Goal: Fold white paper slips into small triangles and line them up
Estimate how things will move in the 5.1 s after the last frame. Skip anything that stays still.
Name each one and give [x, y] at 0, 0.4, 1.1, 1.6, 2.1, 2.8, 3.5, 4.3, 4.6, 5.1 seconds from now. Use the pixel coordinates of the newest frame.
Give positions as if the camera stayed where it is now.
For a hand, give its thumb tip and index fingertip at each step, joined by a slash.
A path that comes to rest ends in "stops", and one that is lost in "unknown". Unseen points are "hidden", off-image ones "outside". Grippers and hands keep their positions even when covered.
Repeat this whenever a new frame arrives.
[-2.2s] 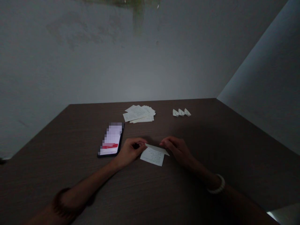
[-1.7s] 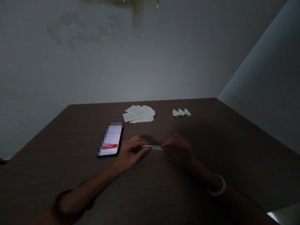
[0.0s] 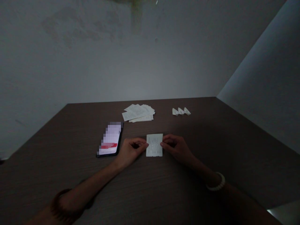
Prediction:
white paper slip: [154, 145] [155, 149] [157, 148] [156, 146] [157, 148] [156, 150] [157, 152] [157, 153] [158, 153] [158, 155]
left hand: [149, 145]/[148, 146] [148, 145]/[149, 146] [150, 147]/[151, 146] [153, 148]/[153, 153] [153, 148]/[153, 153] [152, 147]/[151, 149] [154, 148]/[153, 152] [155, 149]/[154, 153] stops
right hand: [161, 144]/[162, 144] [162, 145]/[161, 143] [160, 145]/[157, 145] [160, 145]/[158, 144] [159, 146]/[158, 146] [158, 150]/[159, 148] [160, 147]/[159, 148] [159, 146]/[158, 149] [160, 146]/[158, 149] [159, 147]/[160, 150]

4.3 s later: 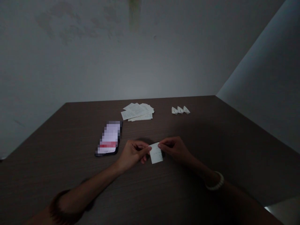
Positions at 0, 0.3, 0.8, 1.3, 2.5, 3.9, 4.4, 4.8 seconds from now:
white paper slip: [156, 153] [156, 153] [157, 155] [156, 152] [149, 153] stops
left hand: [154, 148]/[152, 152] [154, 148]/[151, 153] [155, 150]/[153, 154] [152, 147]/[151, 152] [147, 149]/[147, 150] [147, 159]/[147, 148] [149, 159]/[147, 148] [145, 159]/[146, 148]
right hand: [158, 146]/[157, 148] [159, 145]/[157, 148] [158, 146]/[159, 149] [157, 147]/[158, 149] [155, 150]/[155, 148] [151, 160]/[155, 149] [155, 159]/[155, 149] [155, 159]/[154, 148]

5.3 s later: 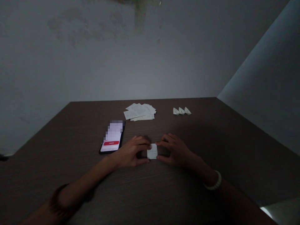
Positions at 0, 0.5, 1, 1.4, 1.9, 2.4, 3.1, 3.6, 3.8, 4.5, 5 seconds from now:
white paper slip: [152, 151] [154, 149] [156, 148] [156, 148] [156, 151] [158, 152] stops
left hand: [149, 163]/[152, 151] [153, 154]/[152, 153] [154, 161]/[155, 154] [150, 156]/[155, 157] [148, 156]/[154, 157] [149, 157]/[151, 163] [149, 157]/[151, 162] [154, 150]/[154, 152] stops
right hand: [158, 158]/[156, 145] [158, 157]/[158, 156] [160, 149]/[160, 148] [163, 151]/[158, 141] [162, 154]/[159, 152] [160, 158]/[157, 149] [160, 158]/[156, 146] stops

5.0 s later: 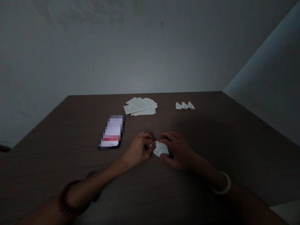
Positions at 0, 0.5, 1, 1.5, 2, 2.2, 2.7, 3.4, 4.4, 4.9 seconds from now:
left hand: [154, 146]/[156, 148] [154, 147]/[157, 149] [154, 147]/[157, 149] [155, 147]/[158, 149] [154, 147]/[157, 149] [154, 147]/[157, 149] [155, 147]/[157, 149] [154, 147]/[157, 149] [150, 157]/[155, 157] [146, 151]/[149, 149]
right hand: [163, 155]/[158, 143] [167, 157]/[158, 158] [168, 159]/[159, 159] [168, 159]/[159, 158] [168, 158]/[159, 159] [169, 156]/[162, 158] [169, 154]/[161, 157] [169, 157]/[160, 159] stops

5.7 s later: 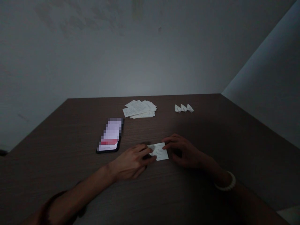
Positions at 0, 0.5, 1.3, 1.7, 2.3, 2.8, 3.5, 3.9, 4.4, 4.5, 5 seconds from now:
white paper slip: [159, 151] [159, 152] [154, 148] [156, 148] [157, 145] [157, 150] stops
left hand: [147, 166]/[157, 160] [148, 167]/[157, 160] [148, 155]/[152, 150] [147, 151]/[149, 151] [148, 154]/[154, 150] [150, 160]/[155, 161] [146, 158]/[154, 161] [151, 153]/[155, 154] [153, 149]/[152, 151] stops
right hand: [174, 155]/[164, 150] [169, 157]/[165, 158] [165, 149]/[161, 151] [161, 150]/[160, 144] [164, 141]/[158, 138] [166, 155]/[161, 154] [167, 163]/[159, 162] [168, 161]/[159, 162] stops

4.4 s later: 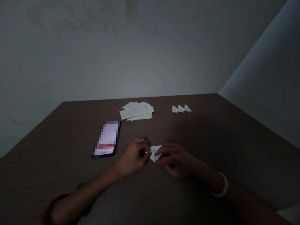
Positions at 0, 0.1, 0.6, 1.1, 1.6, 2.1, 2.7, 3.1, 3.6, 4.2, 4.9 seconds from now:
left hand: [151, 153]/[150, 155] [151, 152]/[150, 154] [150, 152]/[150, 152] [151, 152]/[151, 152] [151, 152]/[151, 152] [151, 152]/[152, 152] [151, 152]/[151, 151] [152, 152]/[150, 153] [151, 152]/[151, 152] [144, 165]/[155, 163] [139, 154]/[144, 154]
right hand: [166, 164]/[158, 167] [166, 164]/[158, 167] [165, 163]/[159, 165] [162, 162]/[154, 160] [163, 165]/[154, 162] [165, 168]/[157, 166] [156, 158]/[154, 152] [156, 159]/[155, 154] stops

